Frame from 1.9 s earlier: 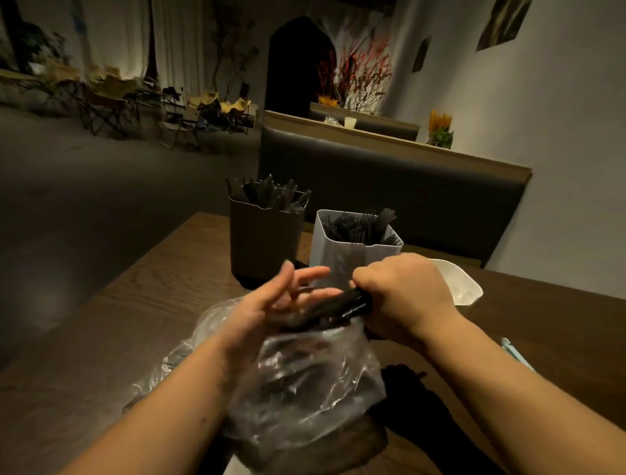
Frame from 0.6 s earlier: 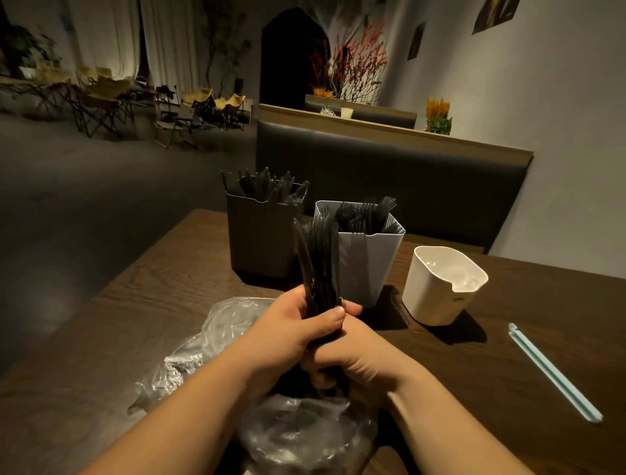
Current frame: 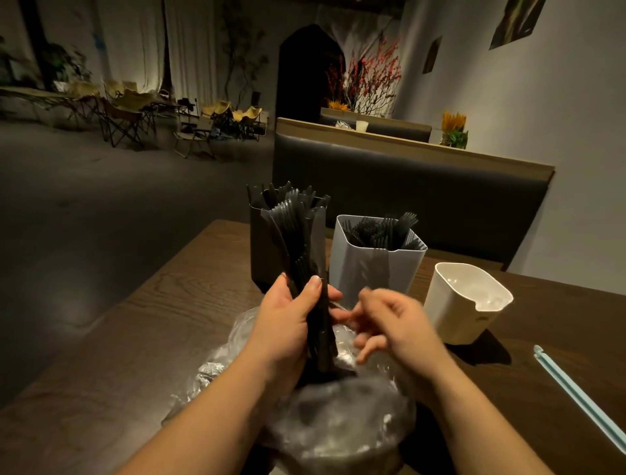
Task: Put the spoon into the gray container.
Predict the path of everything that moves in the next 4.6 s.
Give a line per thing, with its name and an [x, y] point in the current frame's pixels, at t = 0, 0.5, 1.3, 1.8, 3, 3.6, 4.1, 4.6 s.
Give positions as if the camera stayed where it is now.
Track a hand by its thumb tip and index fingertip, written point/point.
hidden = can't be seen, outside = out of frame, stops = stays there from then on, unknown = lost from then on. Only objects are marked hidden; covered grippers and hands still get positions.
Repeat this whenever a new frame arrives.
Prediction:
bundle of black plastic cutlery: [309, 274] [303, 268] [276, 271] [279, 268] [312, 274] [307, 278] [312, 280] [310, 281]
black plastic knife: hidden [325, 245] [361, 179] [322, 166] hidden hidden hidden hidden
stack of black plastic forks: hidden hidden hidden hidden [318, 251] [333, 245] [343, 250] [363, 244]
left hand: [319, 278]/[324, 282] [321, 273]/[326, 282] [293, 272]/[298, 277] [303, 270]/[298, 262] [333, 282]/[331, 265] [324, 280]/[335, 272] [332, 283]/[344, 259] [340, 290]/[349, 263]
right hand: [351, 299]/[343, 312] [320, 228]/[311, 224] [388, 132]/[411, 106] [327, 138]/[339, 111] [310, 227]/[315, 207] [352, 214]/[346, 190] [337, 210]/[357, 192] [378, 197]/[367, 178]

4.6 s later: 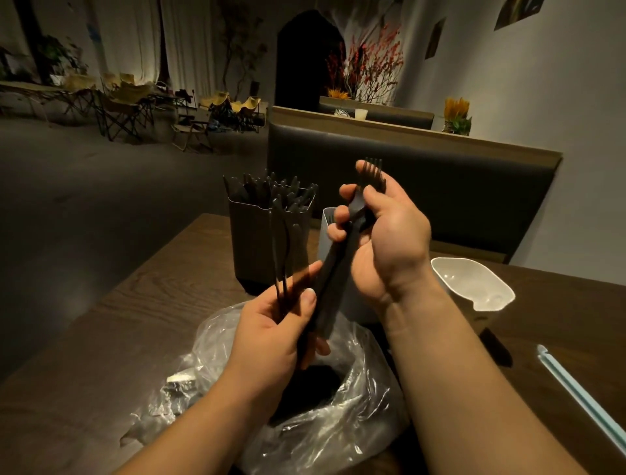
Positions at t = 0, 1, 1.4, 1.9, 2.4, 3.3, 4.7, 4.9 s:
bundle of black plastic cutlery: [284, 284] [274, 290] [264, 289] [272, 290] [290, 287] [292, 285] [305, 309] [303, 294]
stack of black plastic forks: [347, 240] [344, 234] [329, 223] [426, 179] [426, 200] [393, 222] stops
black plastic fork: hidden hidden hidden hidden hidden hidden [470, 181] [431, 201]
left hand: [317, 293]/[328, 262] [304, 288]/[309, 266] [289, 282]/[293, 261] [300, 283]/[304, 257] [305, 301]/[324, 272] [307, 294]/[311, 277] [307, 285]/[333, 306] [307, 290]/[333, 293]
right hand: [362, 187]/[350, 165] [357, 197]/[364, 170] [339, 187]/[337, 191] [428, 149]/[414, 156] [432, 169]/[414, 180] [393, 228]/[397, 205] [527, 139]/[534, 129] [434, 180]/[443, 154]

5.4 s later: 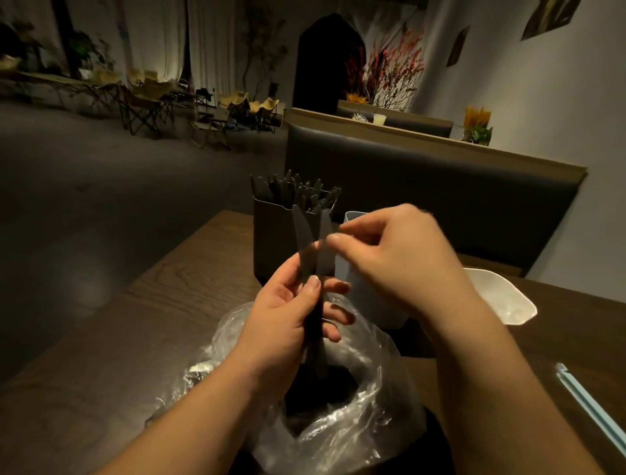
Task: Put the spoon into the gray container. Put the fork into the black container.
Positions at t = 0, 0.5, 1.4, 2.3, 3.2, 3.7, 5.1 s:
clear plastic bag: [318, 397] [318, 397] [318, 397] [304, 438] [287, 399] [270, 381] [330, 371]
bundle of black plastic cutlery: [315, 286] [315, 268] [291, 191] hidden hidden hidden hidden
bundle of black plastic knives and forks: hidden hidden hidden [297, 415] [281, 374] [251, 377] [320, 346]
left hand: [321, 282]/[334, 252] [326, 279]/[327, 242] [302, 262]/[313, 268] outside [279, 395]/[245, 422] [216, 415]/[209, 419] [276, 329]/[258, 334]
right hand: [331, 232]/[333, 226] [324, 232]/[315, 216] [292, 189]/[290, 169] outside/[340, 424] [278, 393]/[266, 359] [265, 380]/[256, 342] [336, 371]/[323, 366]

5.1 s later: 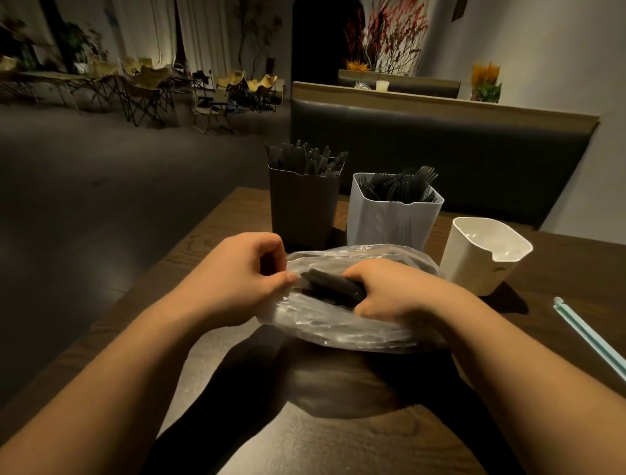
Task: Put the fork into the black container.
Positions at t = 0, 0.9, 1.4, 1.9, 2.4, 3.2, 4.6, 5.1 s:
clear plastic bag: [347, 304] [350, 311] [347, 317] [341, 324] stops
bundle of black plastic knives and forks: [337, 286] [339, 284] [339, 260] [361, 245] [390, 209] [353, 226] [345, 250] [345, 251]
few black plastic forks: hidden hidden hidden hidden hidden hidden [374, 206] [404, 178]
left hand: [300, 271]/[286, 275] [284, 308]/[305, 284] [266, 293]/[295, 263] [314, 266]/[328, 239] [375, 256]/[354, 200] [364, 289]/[367, 241] [363, 284]/[354, 263] [362, 281]/[353, 272]
right hand: [353, 307]/[341, 303] [355, 313]/[338, 300] [337, 297]/[318, 277] [329, 238]/[333, 232] [348, 199]/[351, 202] [317, 244]/[322, 241] [354, 198]/[366, 180] [439, 148]/[444, 121]

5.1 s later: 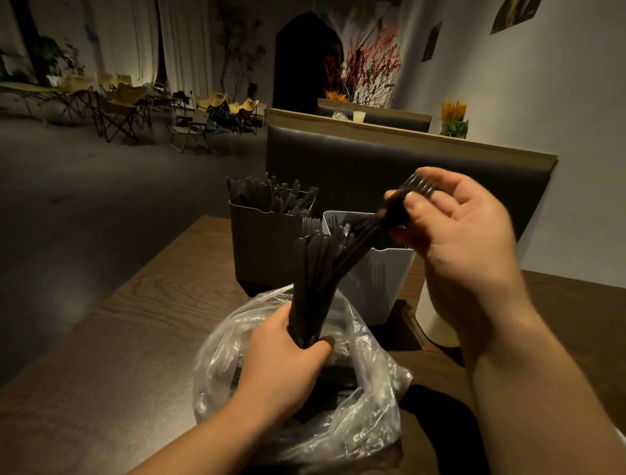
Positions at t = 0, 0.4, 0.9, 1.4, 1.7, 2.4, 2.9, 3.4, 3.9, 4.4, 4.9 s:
bundle of black plastic knives and forks: [311, 304] [307, 302] [310, 300] [314, 304] [320, 314] [311, 316] [304, 312] [297, 305] [294, 299] [300, 297] [312, 307]
few black plastic forks: [377, 227] [457, 187] [465, 201] [401, 224] hidden hidden hidden hidden hidden hidden hidden
few black plastic forks: hidden hidden hidden hidden hidden [347, 273] [433, 212] [423, 215] hidden hidden hidden
few black plastic knives: hidden hidden hidden hidden hidden hidden hidden hidden [325, 253] [379, 242] [360, 243]
left hand: [330, 339]/[321, 328] [337, 326]/[321, 327] [341, 328]/[325, 328] [344, 330]/[331, 314] [357, 357]/[343, 337] [345, 335]/[353, 325] [340, 325]/[329, 311] [327, 309]/[319, 305] [326, 306]/[317, 300] [329, 315]/[322, 304] [343, 329]/[336, 308]
right hand: [414, 196]/[419, 167] [519, 165]/[539, 140] [505, 175]/[541, 152] [395, 229]/[396, 212] [396, 209]/[386, 186] [354, 227]/[354, 211] [489, 180]/[509, 163] [441, 201]/[451, 177] [358, 212]/[357, 213] [379, 205]/[366, 196] [325, 239]/[325, 228]

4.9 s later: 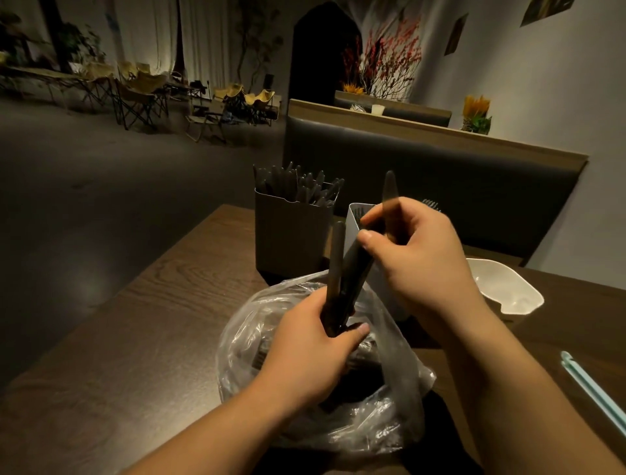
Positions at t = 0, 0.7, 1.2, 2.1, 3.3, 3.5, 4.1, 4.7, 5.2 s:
bundle of black plastic knives and forks: [338, 299] [340, 303] [341, 300] [322, 284] [341, 300] [343, 302] [291, 269] [265, 256] [263, 253]
few black plastic knives: [393, 235] [393, 240] [409, 236] [407, 260] [391, 235] [403, 235] [394, 117] [314, 127] [328, 124]
left hand: [369, 323]/[364, 301] [370, 319]/[365, 299] [372, 311]/[367, 296] [348, 289]/[350, 280] [365, 311]/[367, 278] [368, 317]/[369, 285] [311, 270]/[306, 271] [291, 257]/[285, 261] [290, 257]/[282, 260]
right hand: [356, 230]/[358, 219] [355, 231]/[363, 217] [375, 218]/[381, 200] [415, 201]/[402, 192] [360, 207]/[358, 194] [380, 199]/[375, 201] [410, 76]/[394, 62] [345, 61]/[313, 75] [352, 66]/[326, 85]

